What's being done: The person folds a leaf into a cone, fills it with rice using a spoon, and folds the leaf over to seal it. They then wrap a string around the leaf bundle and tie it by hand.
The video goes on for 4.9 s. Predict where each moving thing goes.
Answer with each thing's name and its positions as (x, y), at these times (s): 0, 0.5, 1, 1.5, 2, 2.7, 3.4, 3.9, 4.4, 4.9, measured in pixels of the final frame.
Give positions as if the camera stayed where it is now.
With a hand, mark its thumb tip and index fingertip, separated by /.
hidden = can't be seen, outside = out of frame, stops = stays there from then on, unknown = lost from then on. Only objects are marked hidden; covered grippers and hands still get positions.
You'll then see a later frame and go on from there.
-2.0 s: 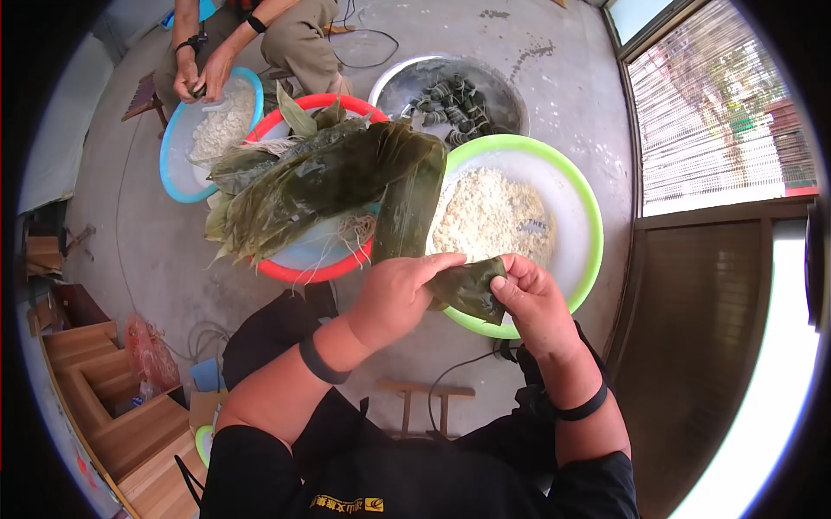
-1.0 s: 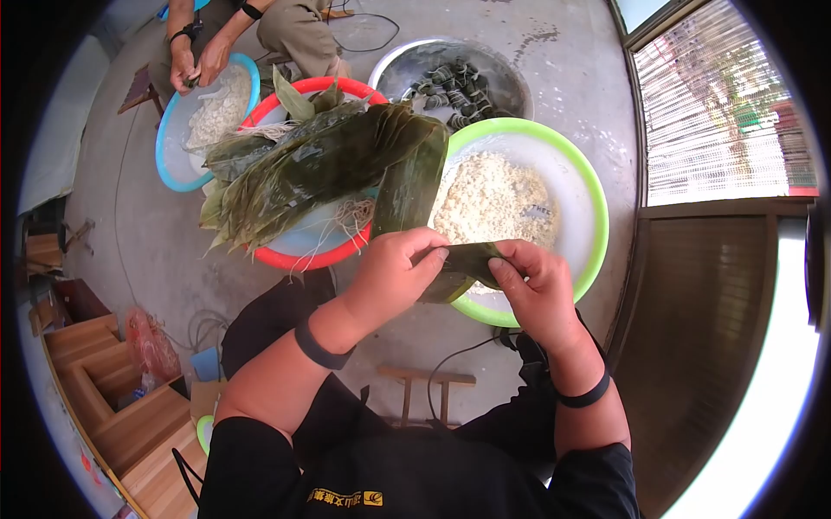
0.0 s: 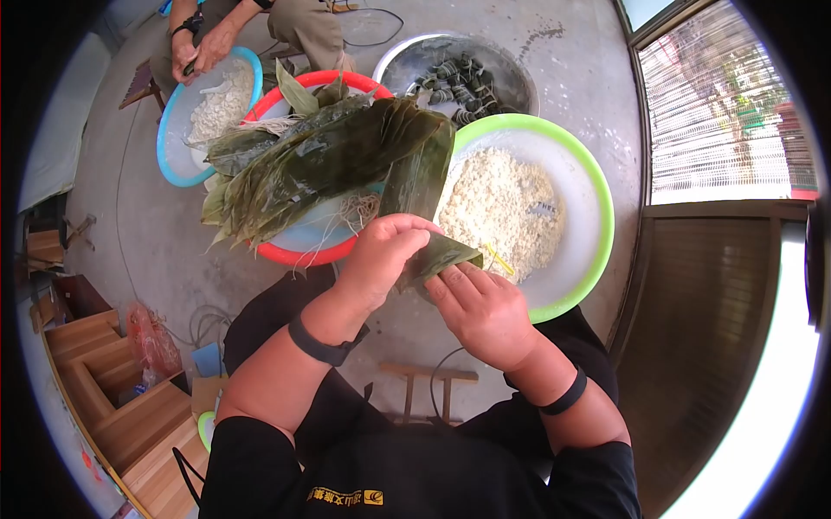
green bamboo leaf wrapper: (441, 257) (445, 271) (454, 267) (460, 268) (463, 292) (419, 265) (416, 268) (436, 265) (442, 271) (418, 263)
small yellow plastic spoon: (496, 258) hidden hidden hidden hidden (493, 239) (494, 231) (495, 223) (488, 203) (492, 215)
left hand: (422, 237)/(442, 236) (431, 239)/(448, 238) (437, 229)/(449, 200) (448, 261)/(453, 215) (456, 277)/(468, 250) (408, 259)/(419, 224) (407, 259)/(416, 224) (429, 256)/(437, 225) (433, 265)/(444, 231) (408, 248)/(412, 220)
right hand: (445, 300)/(438, 281) (455, 282)/(466, 228) (472, 276)/(467, 252) (484, 245)/(489, 215) (498, 248)/(488, 223) (516, 251)/(514, 250) (490, 245)/(487, 249) (507, 232)/(503, 232) (515, 231)/(508, 217) (469, 241)/(463, 236)

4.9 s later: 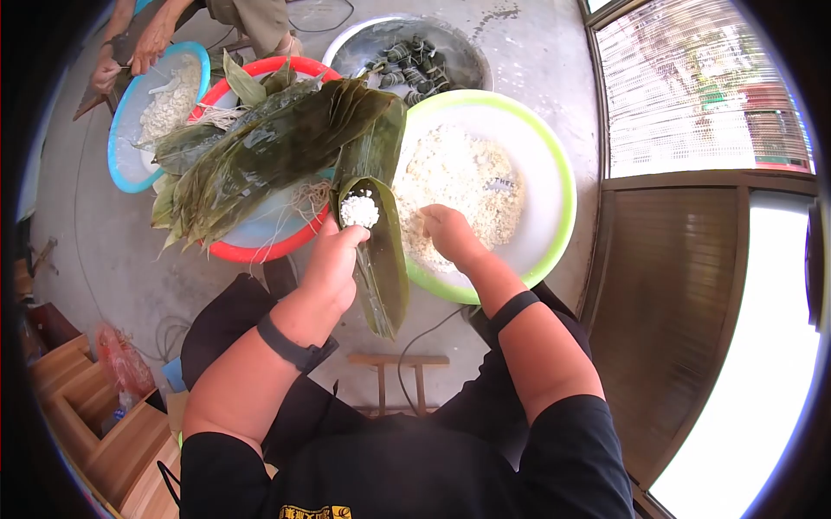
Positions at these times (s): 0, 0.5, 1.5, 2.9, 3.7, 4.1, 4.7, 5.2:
green bamboo leaf wrapper: (375, 247) (392, 246) (368, 248) (406, 255) (377, 245) (396, 249) stops
small yellow plastic spoon: (450, 191) (453, 201) (409, 211) (414, 215) (425, 211) (401, 201) (401, 201) (392, 215)
left hand: (364, 232)/(366, 202) (360, 195)/(382, 195) (321, 198)/(357, 194) (367, 196)/(407, 199) (327, 198)/(360, 195) (348, 189)/(393, 188) (345, 190)/(394, 187) (340, 185)/(391, 178)
right hand: (427, 221)/(421, 217) (463, 213)/(451, 209) (428, 215)/(416, 213) (456, 227)/(442, 216) (443, 220)/(435, 218) (438, 237)/(424, 216) (444, 226)/(428, 212) (428, 245)/(414, 227)

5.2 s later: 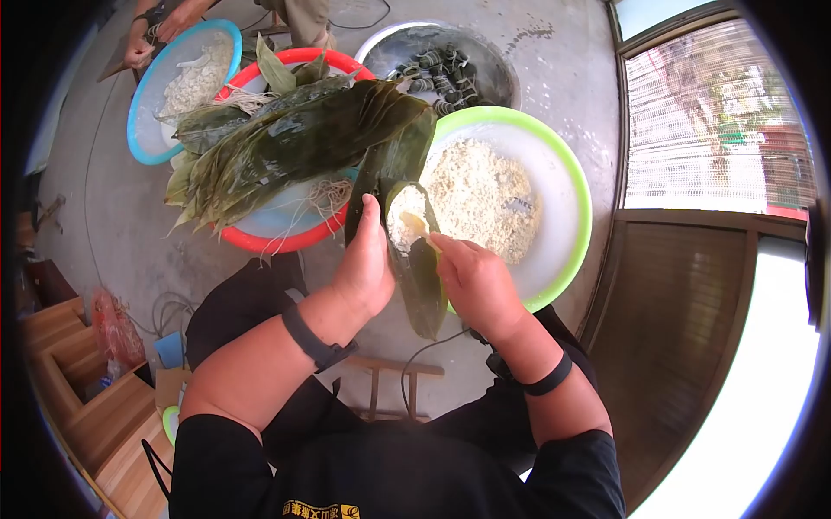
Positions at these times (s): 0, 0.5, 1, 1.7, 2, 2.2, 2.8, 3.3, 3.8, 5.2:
green bamboo leaf wrapper: (415, 254) (410, 251) (403, 251) (407, 251) (409, 251) (410, 250) (427, 258) (438, 256) (445, 265) (413, 259)
small yellow plastic spoon: (418, 227) (447, 220) (488, 209) (523, 268) (501, 240) (475, 242) (479, 258) stops
right hand: (446, 260)/(434, 240) (473, 248)/(456, 232) (513, 231)/(502, 223) (546, 273)/(543, 272) (524, 250)/(518, 243) (489, 256)/(483, 251) (496, 249)/(490, 221) (482, 220)/(468, 205) (494, 229)/(484, 194) (493, 210)/(490, 190)

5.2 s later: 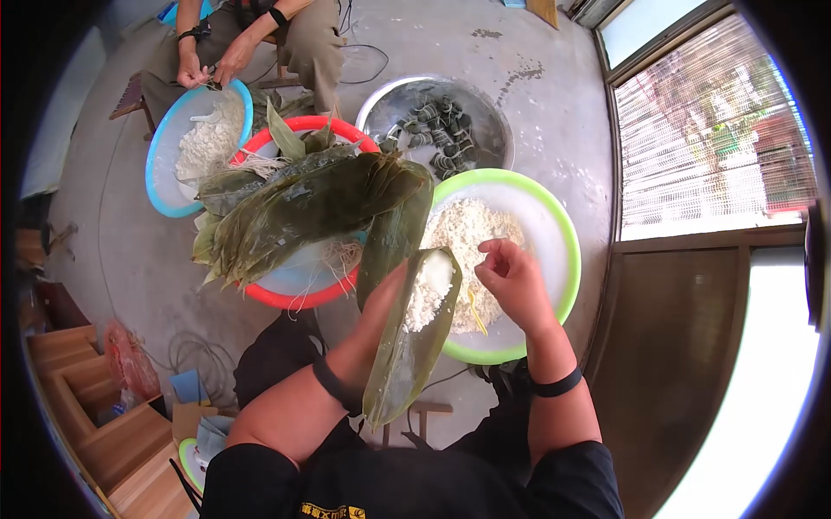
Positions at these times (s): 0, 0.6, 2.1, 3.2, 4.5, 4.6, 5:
green bamboo leaf wrapper: (414, 322) (408, 315) (429, 282) (459, 246) (455, 253) stops
left hand: (414, 260)/(443, 260) (392, 247)/(432, 255) (383, 243)/(413, 232) (431, 268)/(430, 237) (442, 278)/(440, 225) (442, 279)/(440, 228) (444, 285)/(453, 225)
right hand: (482, 273)/(480, 255) (467, 273)/(461, 251) (439, 305)/(440, 292) (472, 244)/(470, 225) (442, 275)/(442, 231) (444, 277)/(439, 234) (442, 273)/(430, 242)

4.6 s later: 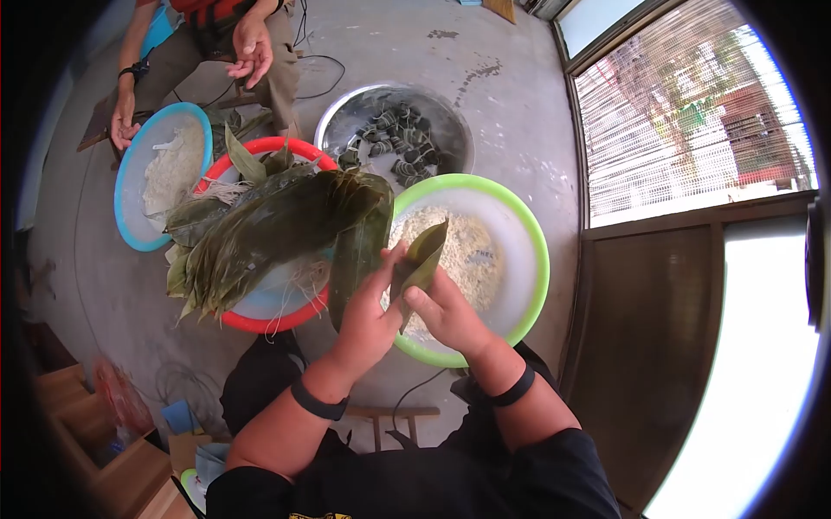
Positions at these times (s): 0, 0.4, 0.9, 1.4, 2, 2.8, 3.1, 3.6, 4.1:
green bamboo leaf wrapper: (417, 266) (422, 269) (434, 266) (432, 265) (436, 264) (439, 259) (438, 257) (445, 261) (438, 273)
left hand: (406, 294)/(400, 243) (410, 299)/(411, 241) (412, 307)/(407, 256) (407, 304)/(397, 263) (416, 305)/(406, 273) (423, 303)/(411, 275) (424, 302)/(409, 275) (426, 306)/(413, 279) (412, 303)/(408, 279)
right hand: (406, 293)/(400, 249) (404, 289)/(391, 258) (418, 265)/(401, 251) (423, 260)/(402, 244) (425, 259)/(404, 247) (426, 253)/(408, 249) (425, 252)/(409, 248) (434, 252)/(417, 249) (433, 261)/(415, 257)

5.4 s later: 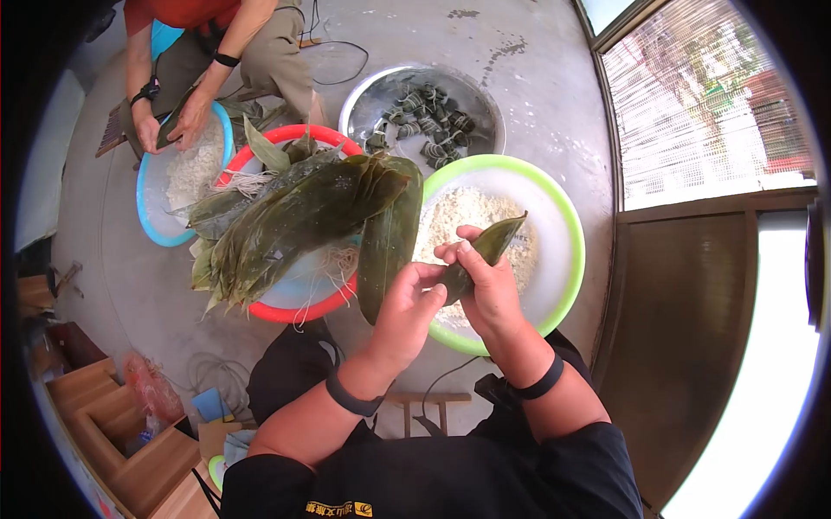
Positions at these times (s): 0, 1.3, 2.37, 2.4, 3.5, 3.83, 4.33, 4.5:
green bamboo leaf wrapper: (473, 262) (466, 255) (448, 270) (448, 270) (428, 273) (426, 270) (428, 272) (438, 277)
left hand: (442, 287)/(443, 271) (440, 272)/(441, 253) (414, 278)/(431, 276) (414, 278)/(431, 276) (402, 269)/(421, 263) (403, 268)/(415, 258) (409, 269)/(414, 262) (426, 278)/(421, 265)
right hand: (459, 246)/(458, 232) (448, 249)/(449, 246) (478, 277)/(460, 261) (478, 275)/(461, 260) (453, 272)/(447, 257) (447, 271)/(436, 253) (451, 264)/(436, 259) (451, 267)/(445, 253)

